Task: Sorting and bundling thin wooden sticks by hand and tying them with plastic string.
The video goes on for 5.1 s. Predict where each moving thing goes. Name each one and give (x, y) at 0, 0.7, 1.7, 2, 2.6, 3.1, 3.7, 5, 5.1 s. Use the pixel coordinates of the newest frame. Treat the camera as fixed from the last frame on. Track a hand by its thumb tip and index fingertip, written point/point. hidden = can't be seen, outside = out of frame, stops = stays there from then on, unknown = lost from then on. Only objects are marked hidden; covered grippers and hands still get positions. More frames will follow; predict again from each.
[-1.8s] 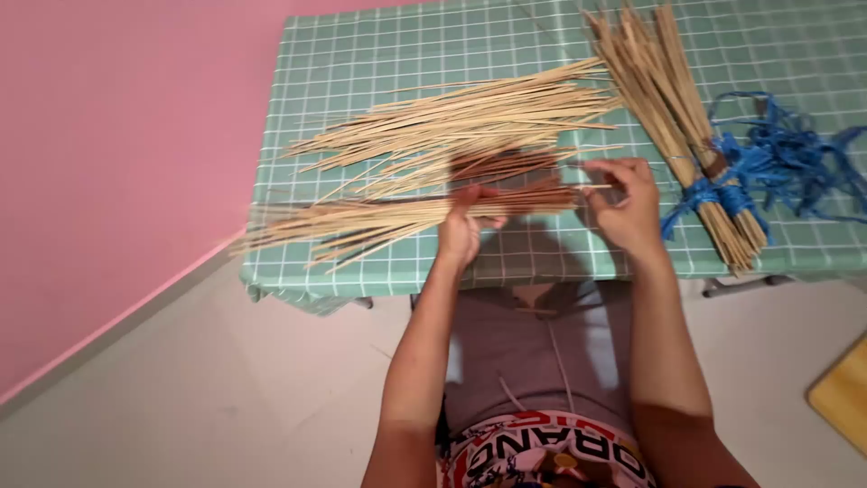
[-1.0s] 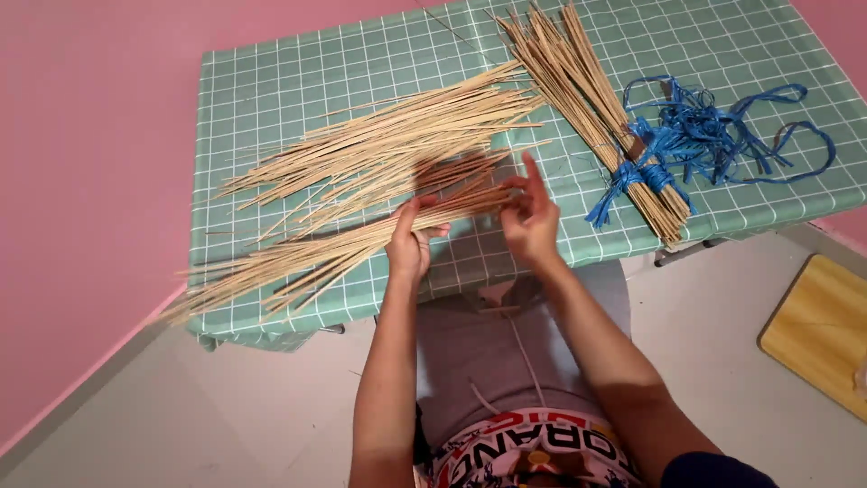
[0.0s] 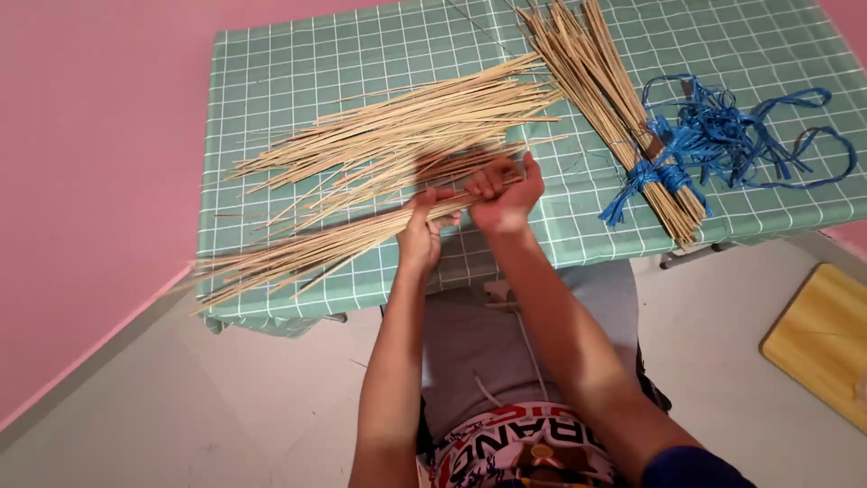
few thin wooden sticks: hidden hidden hidden (423, 173) (450, 175) (512, 160) (523, 147) (590, 123) (589, 124)
right hand: (538, 153)/(509, 174) (525, 165)/(510, 181) (513, 139)/(506, 126) (492, 165)/(488, 146) (552, 149)/(543, 140) (635, 132)/(622, 120) (657, 110)/(649, 113) (668, 112)/(664, 103) (666, 110)/(663, 102)

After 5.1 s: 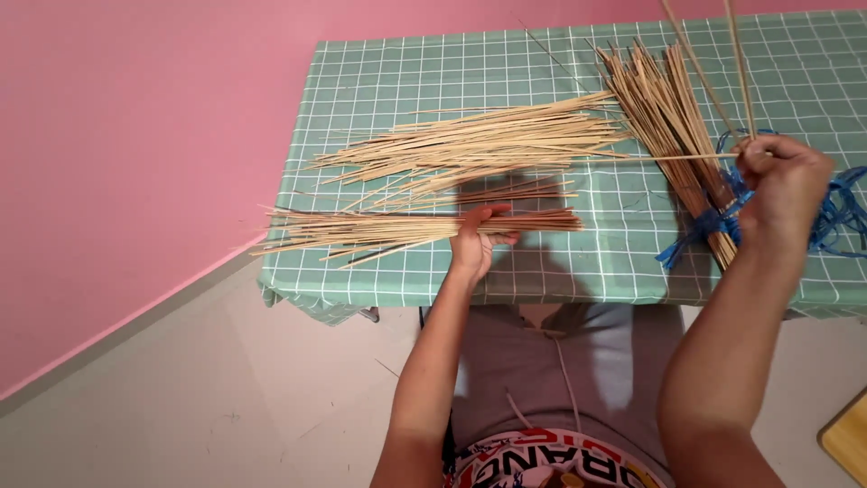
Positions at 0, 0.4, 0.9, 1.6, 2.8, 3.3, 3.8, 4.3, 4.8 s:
few thin wooden sticks: (664, 157) (588, 175) (524, 144) (509, 168) hidden hidden hidden hidden hidden
left hand: (485, 212)/(506, 206) (483, 212)/(503, 201) (480, 209)/(498, 199) (495, 207)/(504, 199) (470, 195)/(485, 195) (471, 194)/(488, 194) (473, 194)/(487, 195) (486, 199)/(502, 203) (482, 196)/(499, 196)
right hand: (752, 154)/(751, 145) (678, 179)/(676, 169) (613, 196)/(609, 188) (580, 203)/(573, 204) (611, 194)/(643, 152) (614, 210)/(668, 161) (578, 216)/(606, 171) (571, 188)/(562, 177) (607, 186)/(577, 207)

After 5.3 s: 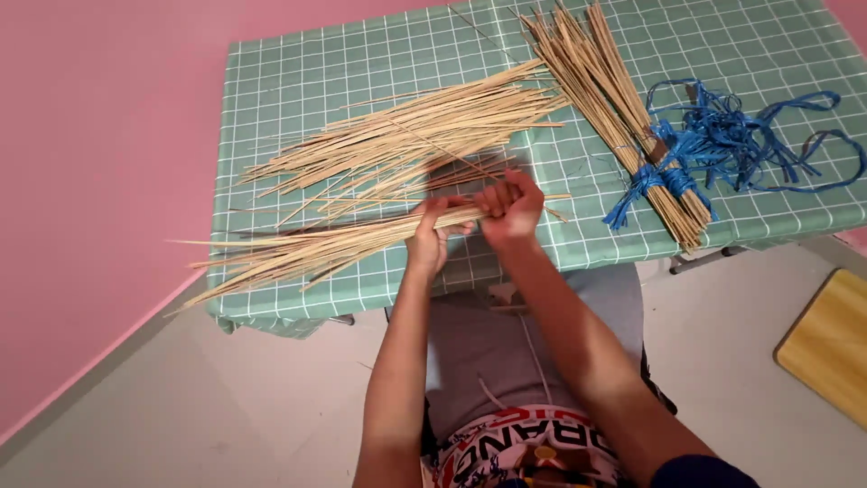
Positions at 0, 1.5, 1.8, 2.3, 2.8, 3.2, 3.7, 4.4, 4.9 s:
few thin wooden sticks: hidden (460, 155) (460, 156) (484, 126) (467, 124) (423, 166) (417, 191) hidden hidden
right hand: (510, 172)/(521, 199) (572, 150)/(546, 145) (530, 203)/(529, 188) (573, 157)/(572, 161) (562, 170)/(560, 161) (520, 186)/(517, 178) (499, 198)/(497, 195) (493, 197)/(492, 194) (551, 178)/(552, 171)

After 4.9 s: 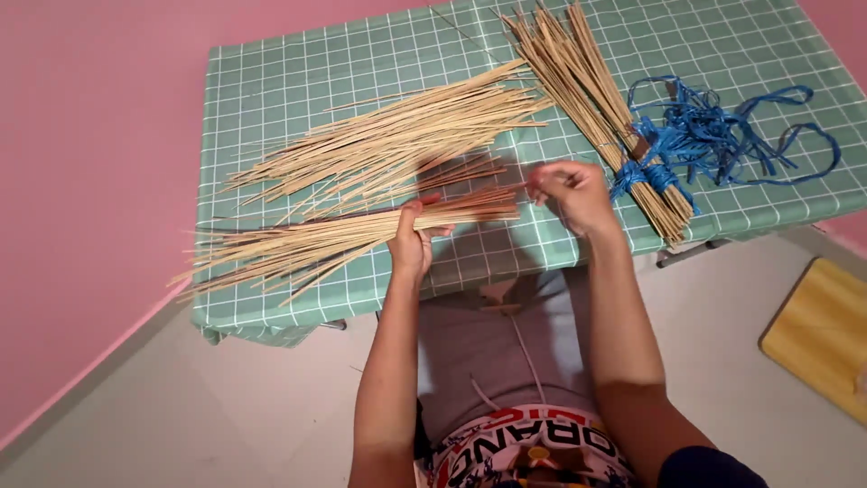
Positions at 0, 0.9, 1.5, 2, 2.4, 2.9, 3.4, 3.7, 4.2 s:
left hand: (418, 205)/(423, 205) (415, 201)/(428, 199) (414, 202)/(443, 202) (424, 211)/(433, 207) (415, 204)/(439, 209) (429, 209)/(444, 203) (434, 208)/(444, 209) (422, 208)/(429, 210) (413, 209)/(424, 209)
right hand: (536, 179)/(536, 171) (484, 170)/(484, 154) (527, 170)/(501, 187) (523, 184)/(500, 198) (532, 179)/(494, 202) (492, 178)/(498, 202) (491, 177)/(499, 202) (487, 178)/(487, 198) (491, 157)/(489, 151)

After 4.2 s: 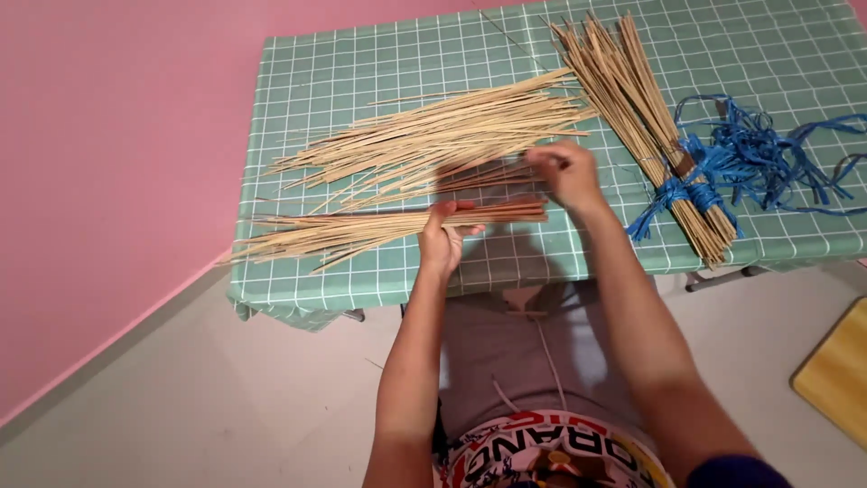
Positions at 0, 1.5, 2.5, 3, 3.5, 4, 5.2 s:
small bunch of thin wooden sticks: (463, 183) (508, 127) (422, 200) hidden hidden hidden hidden
left hand: (447, 203)/(458, 204) (453, 202)/(462, 197) (465, 196)/(472, 189) (452, 192)/(462, 192) (457, 193)/(471, 192) (463, 199)/(475, 201) (453, 197)/(475, 202)
right hand: (532, 156)/(529, 151) (647, 152)/(644, 139) (517, 201)/(519, 194) (561, 177)/(592, 152) (528, 173)/(525, 156) (586, 169)/(542, 181) (561, 178)/(537, 188)

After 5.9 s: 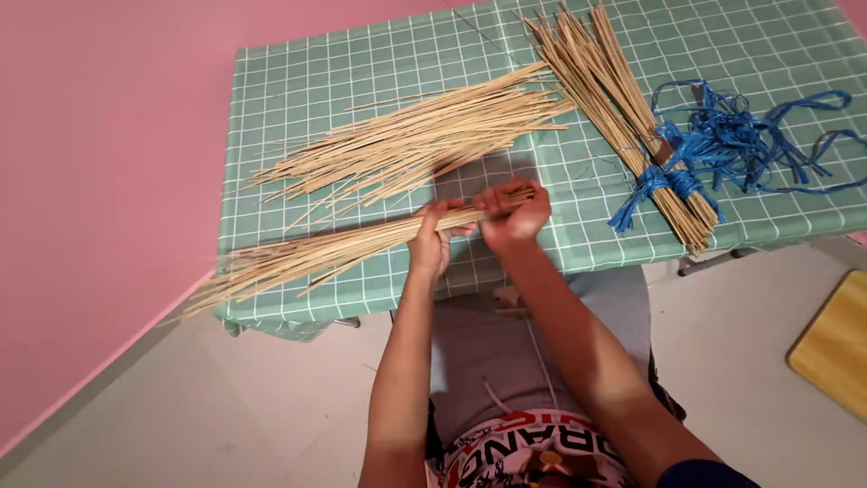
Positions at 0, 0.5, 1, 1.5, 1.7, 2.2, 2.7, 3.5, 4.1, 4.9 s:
few thin wooden sticks: hidden hidden hidden hidden hidden hidden hidden (445, 141) (500, 121) (484, 175)
left hand: (442, 206)/(453, 207) (445, 207)/(451, 212) (426, 201)/(459, 205) (442, 208)/(452, 210) (441, 206)/(445, 213) (440, 205)/(443, 211) (432, 206)/(436, 208) (431, 207)/(439, 209) (433, 206)/(438, 207) (433, 204)/(443, 186)
right hand: (536, 179)/(516, 188) (533, 183)/(514, 191) (535, 181)/(512, 192) (536, 180)/(513, 190) (536, 180)/(515, 191) (534, 178)/(509, 184) (524, 165)/(503, 167) (555, 141)/(552, 139) (651, 89)/(642, 96) (624, 134)/(617, 140)

